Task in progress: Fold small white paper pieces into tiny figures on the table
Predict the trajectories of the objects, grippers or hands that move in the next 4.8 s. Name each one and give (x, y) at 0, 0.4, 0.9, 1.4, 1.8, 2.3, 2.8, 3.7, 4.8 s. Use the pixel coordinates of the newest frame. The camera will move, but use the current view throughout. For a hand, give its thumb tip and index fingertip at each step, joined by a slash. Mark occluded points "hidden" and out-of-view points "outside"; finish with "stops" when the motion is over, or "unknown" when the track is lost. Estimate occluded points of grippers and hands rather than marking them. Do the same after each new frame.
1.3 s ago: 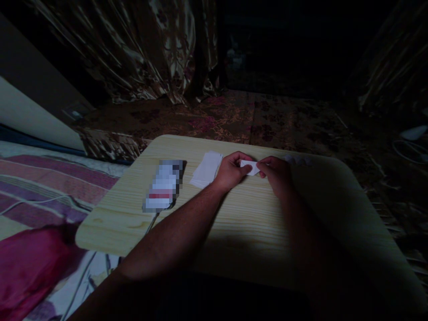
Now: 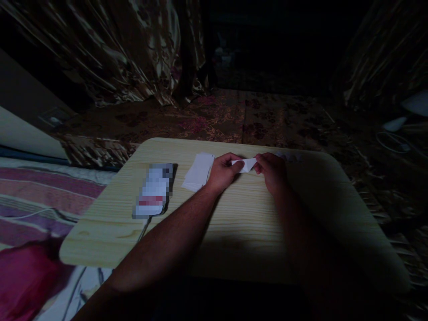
right hand: (257, 154)/(256, 161) (256, 154)/(254, 160) (253, 157)/(254, 158) (249, 161)/(249, 164) (248, 162)/(249, 165) (248, 162)/(248, 165) (247, 163)/(248, 165) (246, 167)/(247, 170) (242, 167)/(246, 170)

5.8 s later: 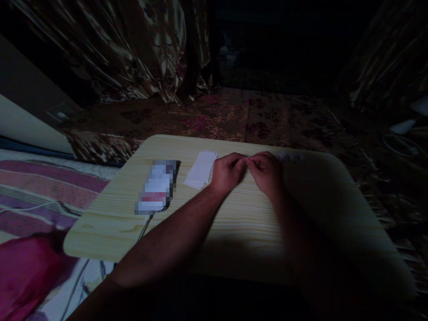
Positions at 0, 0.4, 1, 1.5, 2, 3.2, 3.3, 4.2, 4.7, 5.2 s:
small folded white paper: (248, 159) (247, 159) (245, 161) (246, 163) (244, 163) (244, 165) stops

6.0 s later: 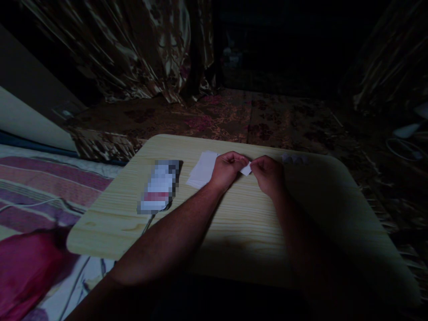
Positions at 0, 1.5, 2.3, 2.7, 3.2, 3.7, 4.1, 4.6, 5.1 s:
small folded white paper: (246, 169) (248, 164) (245, 163) (244, 163) (246, 162) (245, 161) (245, 161) (247, 158) (248, 159)

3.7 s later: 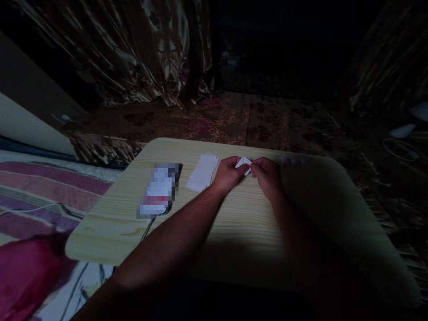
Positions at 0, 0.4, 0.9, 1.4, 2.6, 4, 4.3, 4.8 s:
left hand: (250, 166)/(246, 169) (251, 165)/(245, 169) (252, 165)/(246, 161) (246, 162)/(245, 157) (247, 160)/(245, 159) (246, 160)/(247, 156) stops
right hand: (252, 165)/(251, 167) (251, 165)/(251, 168) (254, 161)/(254, 165) (252, 163)/(252, 166) (250, 164)/(253, 161) (248, 166)/(249, 161) (248, 165)/(249, 161) (255, 160)/(252, 157)

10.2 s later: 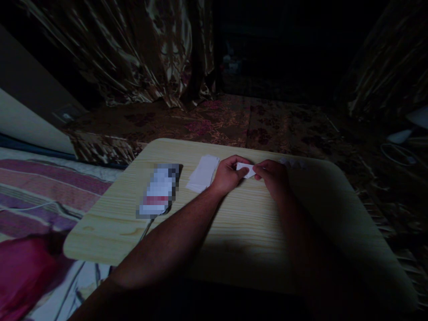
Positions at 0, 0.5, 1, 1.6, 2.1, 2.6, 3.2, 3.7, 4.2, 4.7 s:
small folded white paper: (247, 169) (247, 168) (248, 168) (251, 168) (256, 166) (255, 165) (251, 161) (252, 162) stops
left hand: (251, 170)/(248, 165) (249, 168)/(247, 163) (249, 167)/(246, 162) (246, 164)/(246, 164) (250, 163)/(249, 166) (246, 159)/(248, 159) (247, 159)/(244, 161) (247, 163)/(245, 163) stops
right hand: (254, 166)/(255, 169) (256, 164)/(255, 168) (258, 160)/(258, 169) (260, 159)/(261, 167) (267, 155)/(268, 165) (268, 155)/(268, 165) (258, 161)/(259, 164) (256, 163)/(257, 168) (254, 164)/(255, 169) (255, 166)/(256, 169)

